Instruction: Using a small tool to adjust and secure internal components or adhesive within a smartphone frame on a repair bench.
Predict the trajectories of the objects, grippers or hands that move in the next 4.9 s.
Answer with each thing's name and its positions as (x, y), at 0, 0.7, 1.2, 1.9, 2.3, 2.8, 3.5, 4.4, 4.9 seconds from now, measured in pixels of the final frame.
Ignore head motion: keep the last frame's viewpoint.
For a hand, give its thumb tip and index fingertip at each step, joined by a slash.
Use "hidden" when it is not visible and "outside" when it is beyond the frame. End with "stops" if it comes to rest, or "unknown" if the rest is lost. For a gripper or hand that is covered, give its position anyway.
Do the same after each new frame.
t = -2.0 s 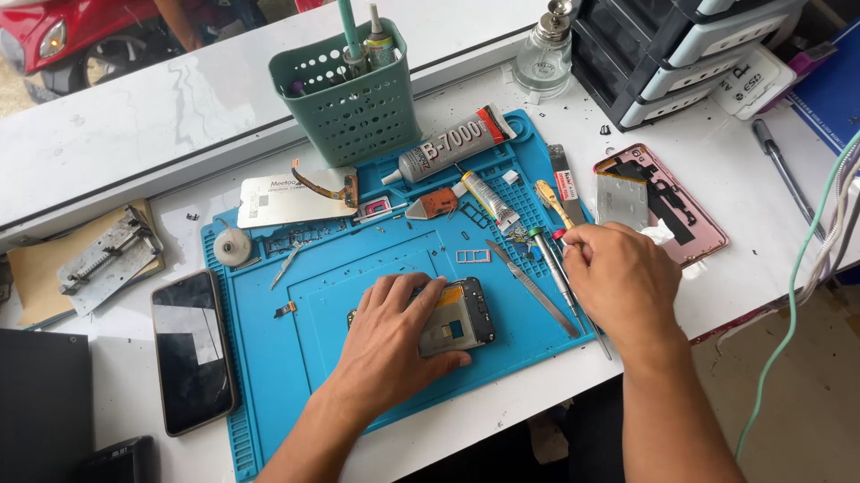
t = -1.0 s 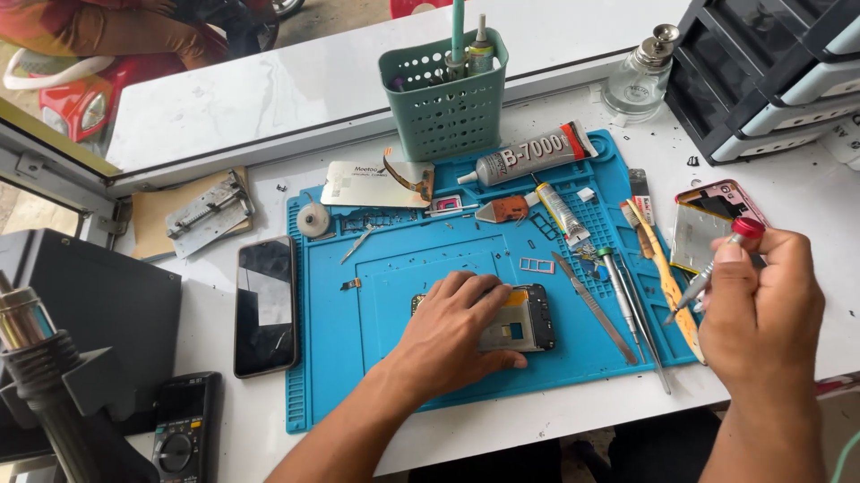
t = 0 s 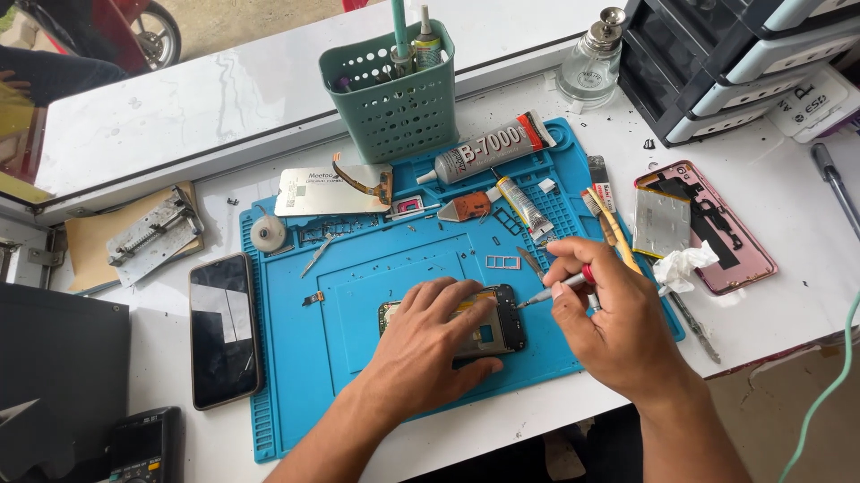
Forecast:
red-capped precision screwdriver: (559, 287) (554, 275) (543, 279) (543, 280) (537, 277) (535, 272) (543, 272) (534, 279) (527, 280)
left hand: (501, 366)/(496, 305) (494, 357)/(511, 327) stops
right hand: (560, 288)/(552, 250) (549, 290)/(566, 227) (532, 290)/(534, 244) (529, 283)/(532, 241) (525, 284)/(526, 247) (508, 274)/(523, 243) (526, 280)/(528, 243) (521, 291)/(519, 252) (511, 294)/(506, 257)

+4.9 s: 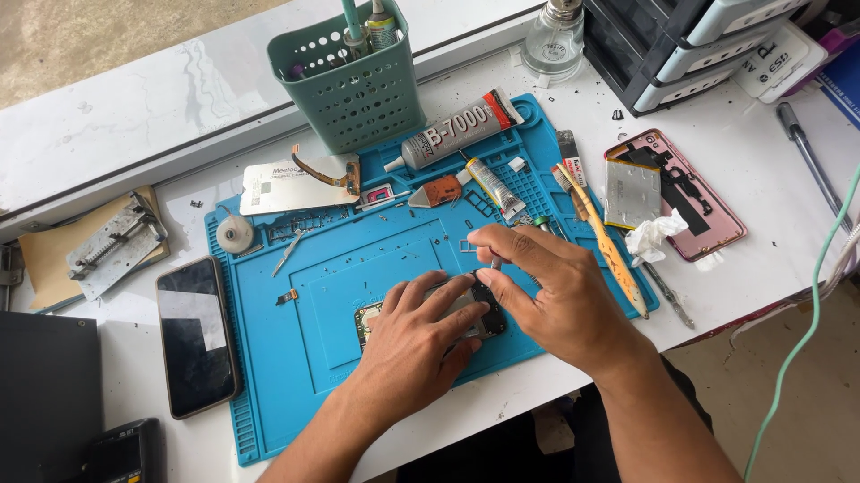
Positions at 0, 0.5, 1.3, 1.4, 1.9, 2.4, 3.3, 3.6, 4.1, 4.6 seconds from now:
red-capped precision screwdriver: (494, 262) (486, 267) (513, 246) (510, 252) (508, 256) (506, 261) (505, 255) (506, 256) (513, 252) (515, 255)
right hand: (481, 276)/(471, 239) (472, 279)/(457, 244) (497, 261)/(497, 218) (497, 264)/(487, 226) (501, 267)/(488, 230) (504, 274)/(485, 236) (486, 275)/(486, 229) (485, 288)/(489, 229) (497, 269)/(494, 225) (504, 267)/(505, 217)

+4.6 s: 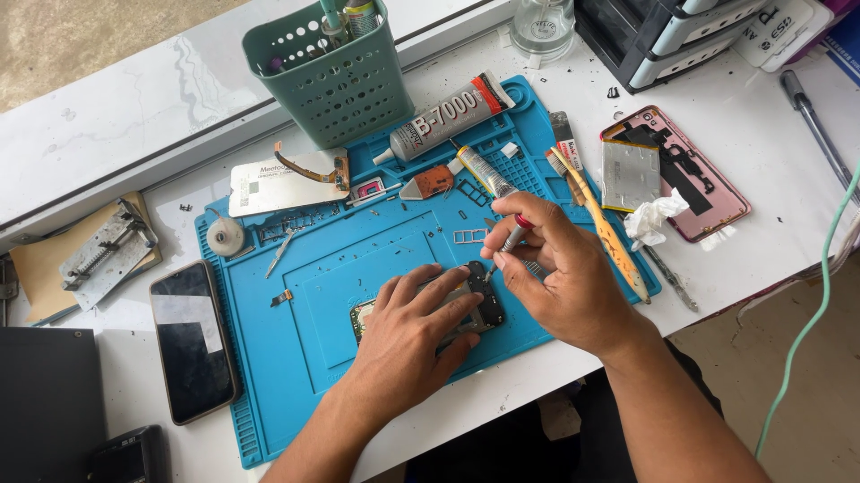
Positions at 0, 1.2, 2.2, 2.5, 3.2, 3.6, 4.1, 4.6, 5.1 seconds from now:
red-capped precision screwdriver: (508, 246) (505, 255) (504, 260) (504, 263) (506, 262) (504, 262) (506, 260) (501, 266) (499, 264)
left hand: (476, 337)/(481, 297) (464, 310)/(460, 303) (453, 302)/(446, 294) (330, 262)/(330, 256) (308, 259)/(314, 251) (317, 260)/(326, 253) (311, 258)/(320, 249) (320, 246)/(325, 228) (457, 308)/(461, 278)
right hand: (497, 259)/(495, 207) (491, 279)/(489, 219) (484, 284)/(475, 236) (487, 281)/(473, 244) (492, 281)/(479, 238) (492, 280)/(481, 234) (492, 280)/(483, 233) (480, 285)/(472, 249) (483, 277)/(470, 244)

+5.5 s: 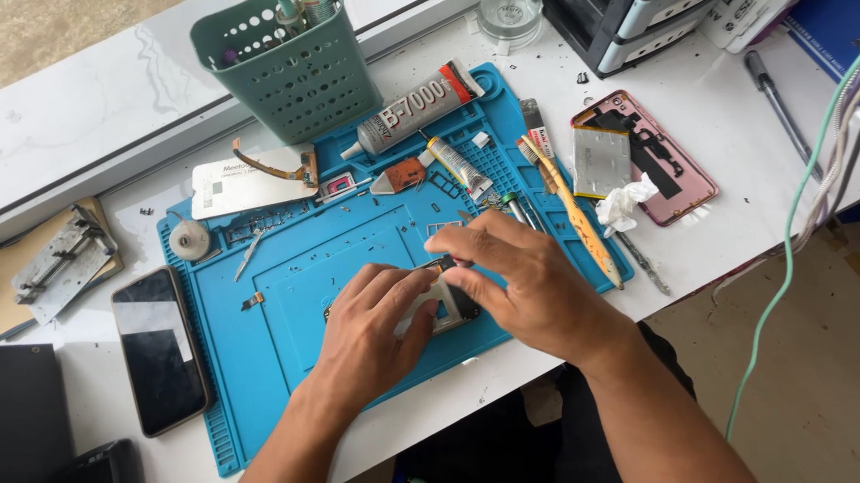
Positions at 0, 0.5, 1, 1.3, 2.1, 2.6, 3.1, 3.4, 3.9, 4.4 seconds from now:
red-capped precision screwdriver: (456, 263) (473, 253) (470, 261) (473, 249) (473, 254) (472, 254) (475, 252) (478, 250) (467, 264) (467, 268)
left hand: (434, 303)/(436, 275) (433, 303)/(435, 276) (433, 305)/(435, 277) (432, 303)/(433, 278) (432, 304)/(433, 278) (431, 304)/(432, 279) (432, 304)/(434, 279) (431, 306)/(434, 280) (455, 318)/(446, 302) (443, 308)/(432, 303)
right hand: (449, 279)/(430, 248) (460, 270)/(443, 231) (471, 274)/(438, 235) (463, 269)/(444, 221) (478, 273)/(443, 224) (473, 271)/(441, 222) (474, 271)/(445, 217) (475, 269)/(448, 214) (464, 283)/(448, 224) (463, 287)/(434, 233)

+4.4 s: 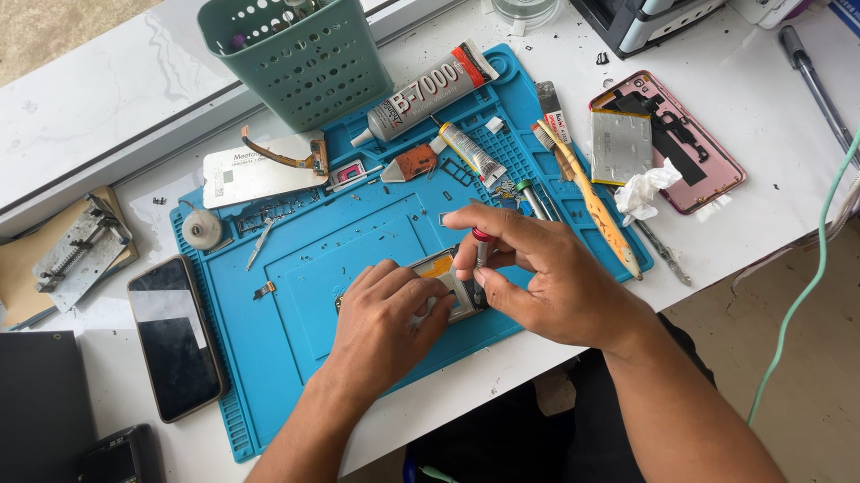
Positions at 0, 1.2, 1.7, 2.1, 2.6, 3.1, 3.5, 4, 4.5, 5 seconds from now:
red-capped precision screwdriver: (481, 258) (473, 291) (471, 286) (467, 290) (462, 295) (454, 299) (445, 307) (431, 320) stops
left hand: (455, 298)/(445, 293) (297, 259)/(297, 253) (295, 252)/(294, 245) (449, 294)/(428, 305) (451, 302)/(456, 294) (468, 308)/(451, 309) (466, 314)/(466, 286) (470, 307)/(482, 294) (466, 302)/(459, 318) (461, 312)/(483, 291)
right hand: (477, 277)/(447, 222) (466, 306)/(436, 281) (456, 311)/(435, 266) (451, 302)/(424, 273) (451, 323)/(419, 274) (459, 313)/(426, 288) (451, 311)/(421, 283) (450, 316)/(423, 297) (454, 330)/(425, 316) (450, 329)/(419, 312)

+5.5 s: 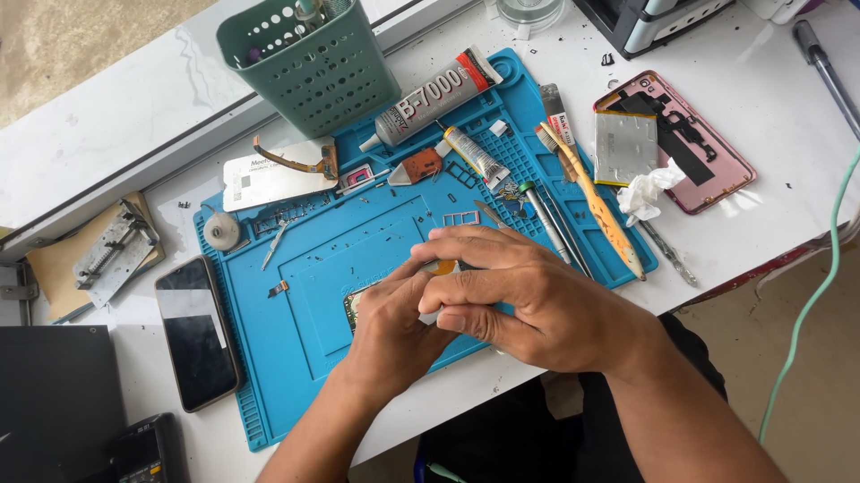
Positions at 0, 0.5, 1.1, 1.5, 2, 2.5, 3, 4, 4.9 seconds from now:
red-capped precision screwdriver: (430, 315) (434, 311) (448, 305) (436, 309) (430, 320) (440, 298) (473, 295) (470, 281) (471, 280)
left hand: (474, 303)/(447, 308) (474, 295)/(448, 305) (486, 307)/(483, 282) (475, 294)/(456, 306) (455, 293)/(450, 299) (470, 291)/(450, 301) (494, 344)/(472, 285) (474, 316)/(480, 289) (479, 313)/(474, 291)
right hand: (446, 319)/(421, 309) (451, 316)/(421, 302) (467, 305)/(431, 285) (450, 317)/(420, 303) (427, 331)/(396, 317) (436, 304)/(424, 297) (470, 298)/(438, 281) (472, 297)/(434, 260) (467, 300)/(434, 257)

